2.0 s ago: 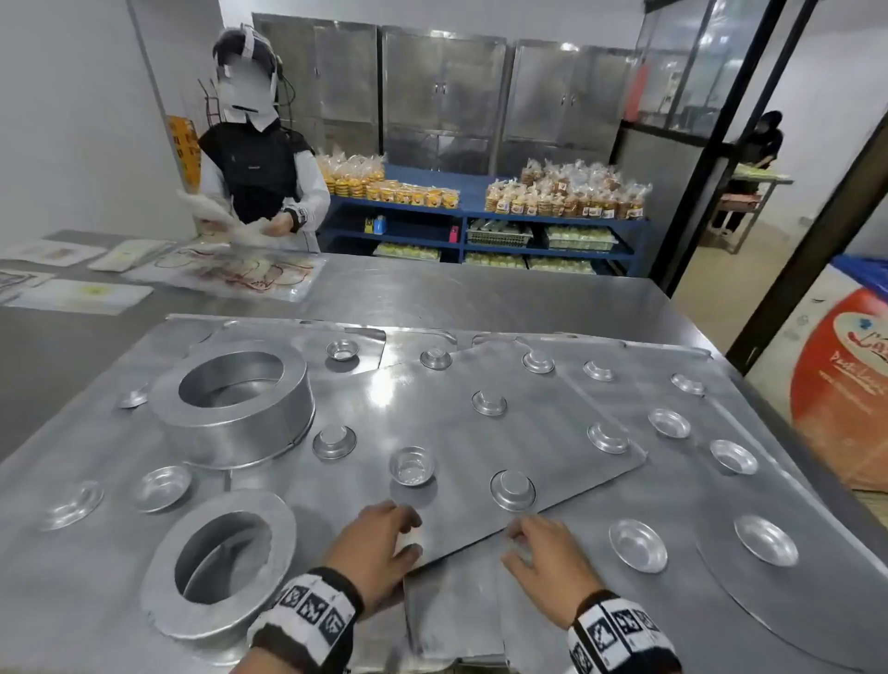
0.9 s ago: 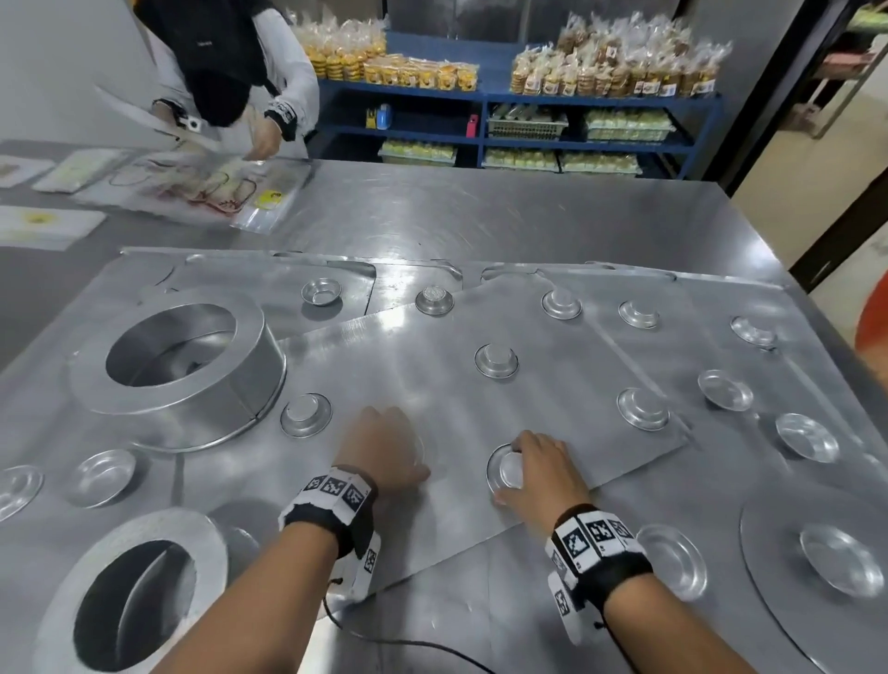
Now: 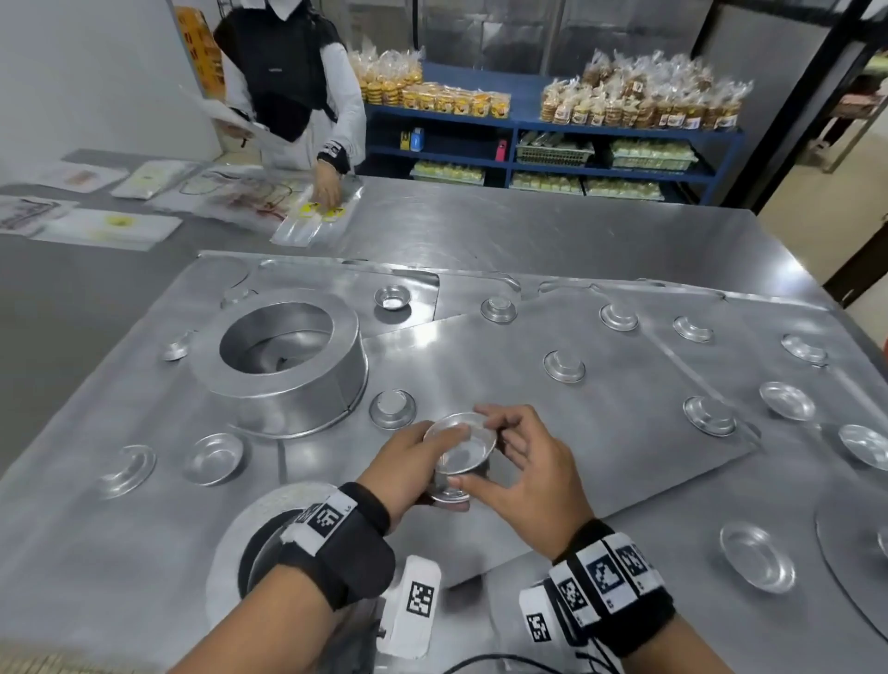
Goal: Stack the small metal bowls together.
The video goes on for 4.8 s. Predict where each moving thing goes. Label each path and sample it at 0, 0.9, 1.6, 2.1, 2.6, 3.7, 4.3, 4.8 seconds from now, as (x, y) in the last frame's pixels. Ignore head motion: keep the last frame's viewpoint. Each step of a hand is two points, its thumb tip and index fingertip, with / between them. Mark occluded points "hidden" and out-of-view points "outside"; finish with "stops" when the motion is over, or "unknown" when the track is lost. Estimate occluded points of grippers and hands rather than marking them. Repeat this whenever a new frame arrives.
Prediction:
small metal bowl: (461, 442) (326, 466) (298, 481) (280, 482) (261, 515) hidden hidden hidden
small metal bowl: (393, 409) (393, 409) (384, 416) (319, 397) (262, 466) (54, 555) (17, 519) (24, 506)
small metal bowl: (214, 459) (214, 459) (214, 459) (214, 459) (214, 459) (214, 459) (214, 459) (176, 446)
left hand: (467, 430)/(470, 440) (327, 472)/(327, 448) (299, 481)/(297, 463) (281, 451)/(291, 459) (265, 470)/(285, 452) (33, 578)/(51, 540) outside/(12, 506) outside/(21, 498)
right hand: (453, 485)/(489, 432) (399, 444)/(408, 409) (376, 438)/(392, 402) (296, 433)/(322, 365) (231, 521)/(274, 447) (135, 536)/(153, 484) (159, 496)/(219, 427) (119, 480)/(173, 430)

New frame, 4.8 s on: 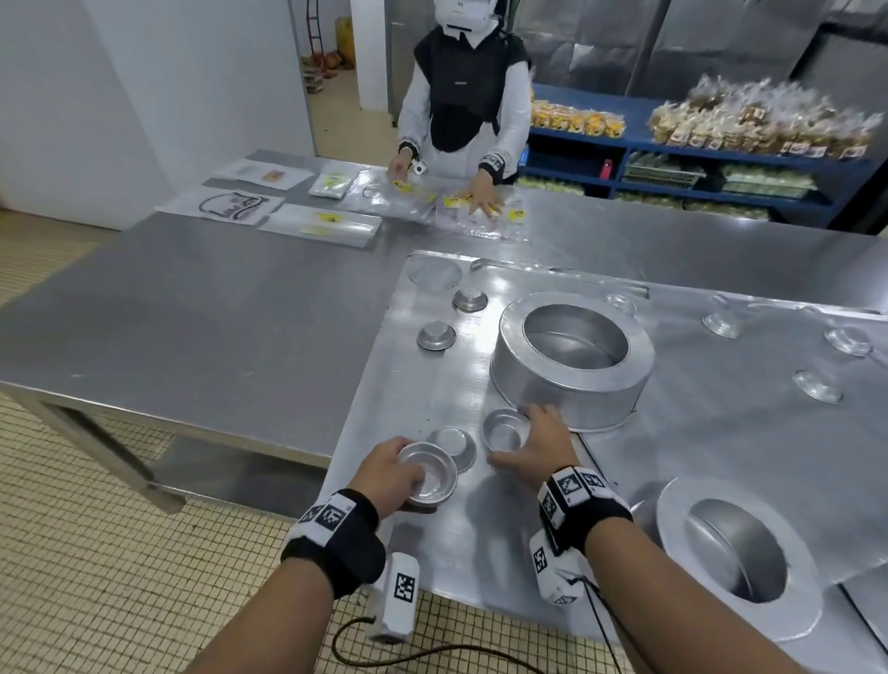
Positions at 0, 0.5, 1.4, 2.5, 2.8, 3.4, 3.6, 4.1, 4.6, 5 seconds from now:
small metal bowl: (506, 431) (434, 439) (397, 448) (410, 450) hidden hidden hidden hidden hidden hidden
small metal bowl: (454, 447) (451, 448) (445, 448) (424, 412) (418, 414) (389, 389) (383, 378) (382, 377) (389, 380) (398, 395)
small metal bowl: (436, 335) (436, 335) (436, 335) (436, 335) (436, 335) (436, 335) (436, 335) (432, 333) (417, 328) (401, 363)
left hand: (420, 479)/(429, 465) (428, 418)/(422, 434) (397, 444)/(398, 432) (410, 393)/(423, 412) (420, 411)/(421, 408) (391, 383)/(393, 374) (380, 372)/(385, 364) (381, 366)/(382, 362) (387, 345)/(392, 367) (399, 348)/(401, 364)
right hand: (490, 457)/(514, 416) (412, 472)/(429, 406) (436, 454)/(447, 413) (423, 435)/(440, 389) (425, 433)/(435, 392) (428, 372)/(434, 350) (422, 349)/(437, 327) (424, 342)/(442, 324) (402, 344)/(427, 310) (393, 378)/(417, 343)

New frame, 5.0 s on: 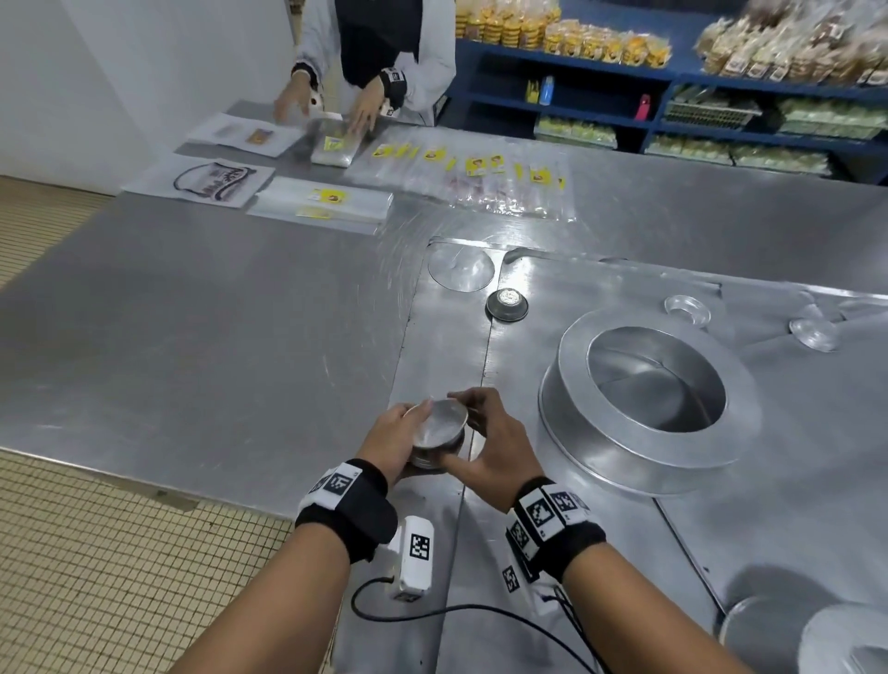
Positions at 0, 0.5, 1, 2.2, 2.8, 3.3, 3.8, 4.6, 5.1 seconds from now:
small metal bowl: (437, 424) (418, 421) (415, 393) (427, 410) hidden hidden hidden hidden hidden
small metal bowl: (506, 304) (506, 304) (506, 304) (463, 342) (497, 440) (574, 494) (674, 554) (785, 429) (737, 367)
left hand: (433, 402)/(435, 416) (418, 421)/(421, 409) (413, 391)/(413, 385) (429, 377)/(431, 393) (504, 439)/(507, 427) (580, 514)/(579, 486) (684, 592)/(685, 545) (820, 438)/(794, 414) (758, 379)/(737, 360)
right hand: (431, 456)/(458, 403) (443, 423)/(439, 380) (482, 327)/(494, 303) (441, 359)/(477, 320) (506, 481)/(525, 422) (594, 542)/(601, 464) (754, 603)/(724, 550) (793, 371)/(777, 341) (685, 329)/(692, 291)

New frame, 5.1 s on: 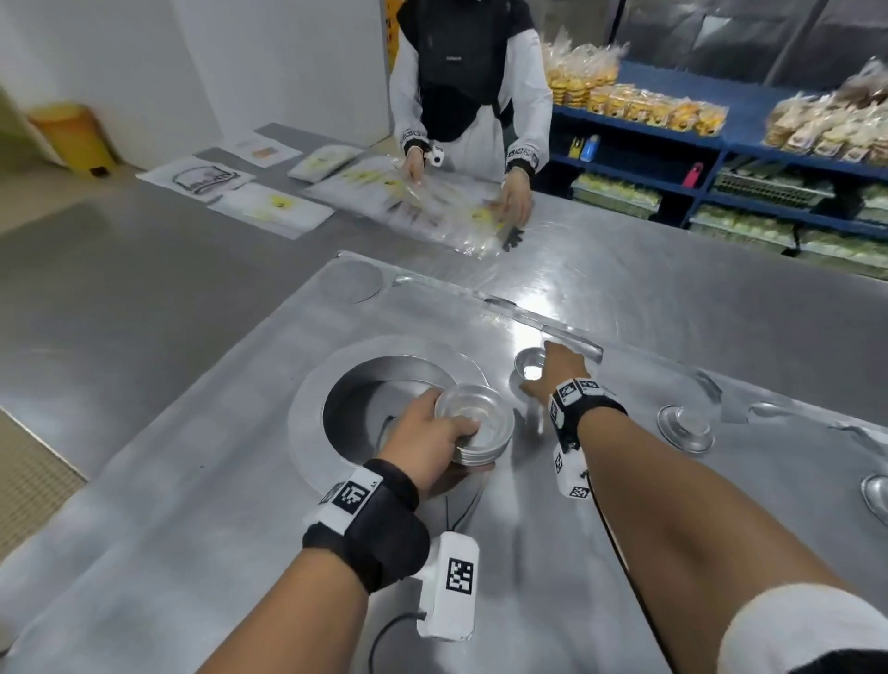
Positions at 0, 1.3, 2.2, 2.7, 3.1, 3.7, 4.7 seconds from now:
small metal bowl: (473, 418) outside hidden hidden hidden hidden hidden
small metal bowl: (531, 366) (550, 632) outside outside outside hidden hidden
left hand: (473, 433)/(470, 409) (531, 618)/(535, 611) outside outside outside outside outside
right hand: (519, 382)/(548, 346) outside/(559, 571) outside outside outside outside outside

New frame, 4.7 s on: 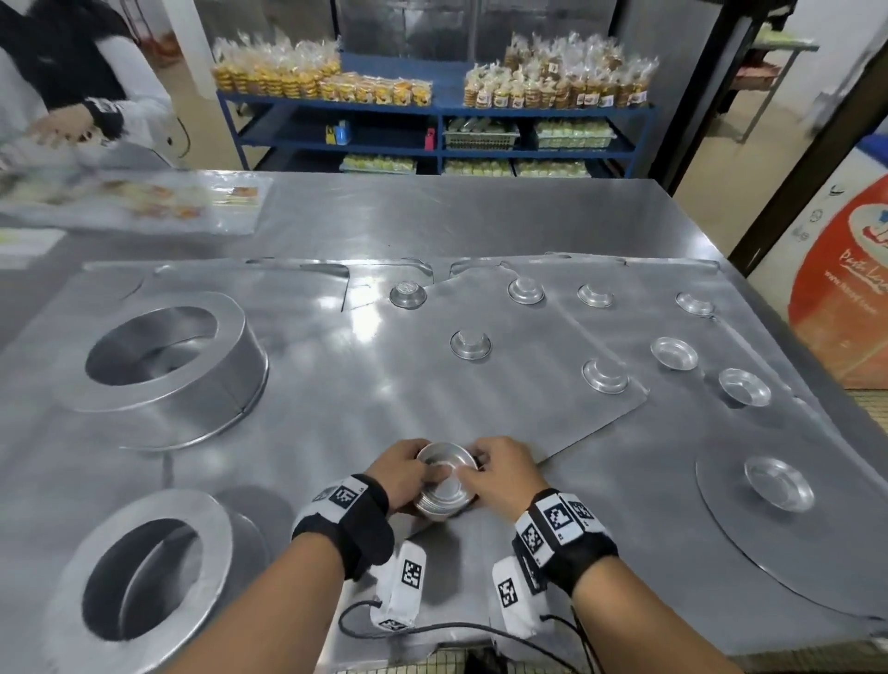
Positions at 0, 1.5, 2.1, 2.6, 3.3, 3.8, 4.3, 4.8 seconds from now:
small metal bowl: (445, 477) hidden hidden hidden (361, 488) stops
small metal bowl: (605, 375) (605, 375) (605, 375) (622, 387) (623, 411) (623, 434) hidden hidden
small metal bowl: (778, 484) (778, 484) (772, 473) (767, 465) (727, 428) (653, 423) (637, 428) (661, 403)
left hand: (446, 476)/(447, 465) (460, 472)/(456, 469) (623, 406)/(618, 378) (621, 386)/(615, 367) (646, 360)/(628, 363) (638, 407)/(643, 423) (635, 426)/(634, 422) (644, 405)/(666, 391)
right hand: (460, 475)/(455, 467) (476, 496)/(486, 497) (740, 475)/(756, 457) (750, 491)/(771, 473) (700, 452)/(728, 416) (630, 454)/(658, 408) (631, 468)/(646, 406) (719, 403)/(734, 381)

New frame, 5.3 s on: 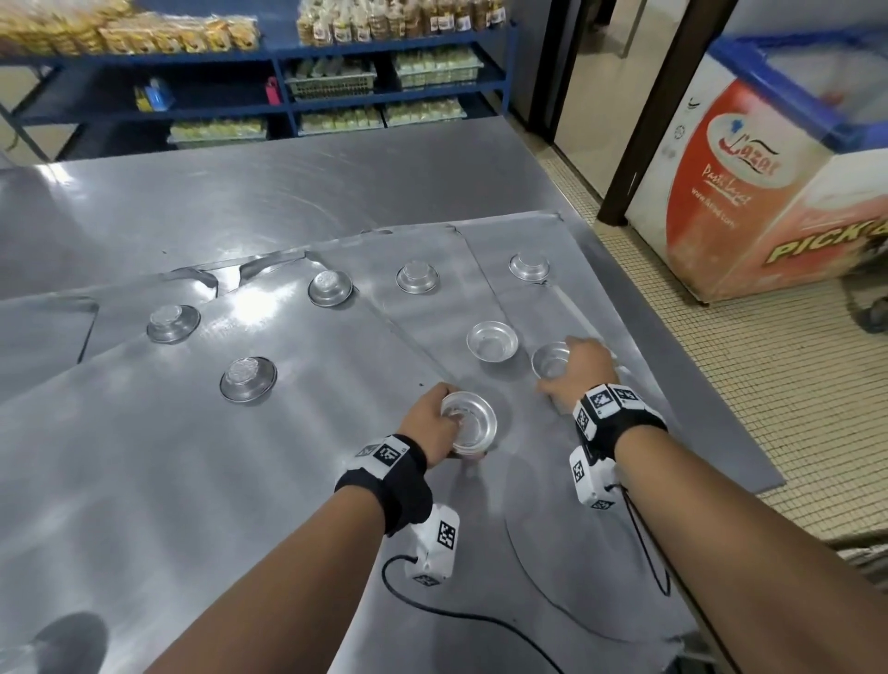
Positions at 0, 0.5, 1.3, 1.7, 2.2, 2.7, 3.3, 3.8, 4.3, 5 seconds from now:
small metal bowl: (468, 422) (430, 454) hidden hidden hidden hidden hidden hidden hidden hidden
small metal bowl: (552, 361) (463, 390) (415, 434) (410, 427) (386, 432) (359, 457) hidden hidden hidden hidden
small metal bowl: (491, 341) (491, 341) (491, 341) (491, 341) (483, 340) (394, 388) (316, 502) (352, 469) (414, 380) (440, 349)
left hand: (457, 423)/(475, 404) (433, 380)/(447, 399) (398, 437)/(412, 419) (399, 428)/(410, 412) (378, 432)/(386, 415) (352, 407)/(364, 429) (321, 503)/(325, 476) (346, 473)/(346, 449) (412, 383)/(408, 367) (435, 349)/(432, 339)
right hand: (538, 389)/(565, 358) (440, 424)/(469, 355) (426, 483)/(430, 392) (472, 380)/(483, 340) (468, 369)/(497, 323) (373, 429)/(395, 359) (281, 575)/(306, 461) (405, 463)/(400, 409) (510, 318)/(518, 296) (519, 276)/(537, 252)

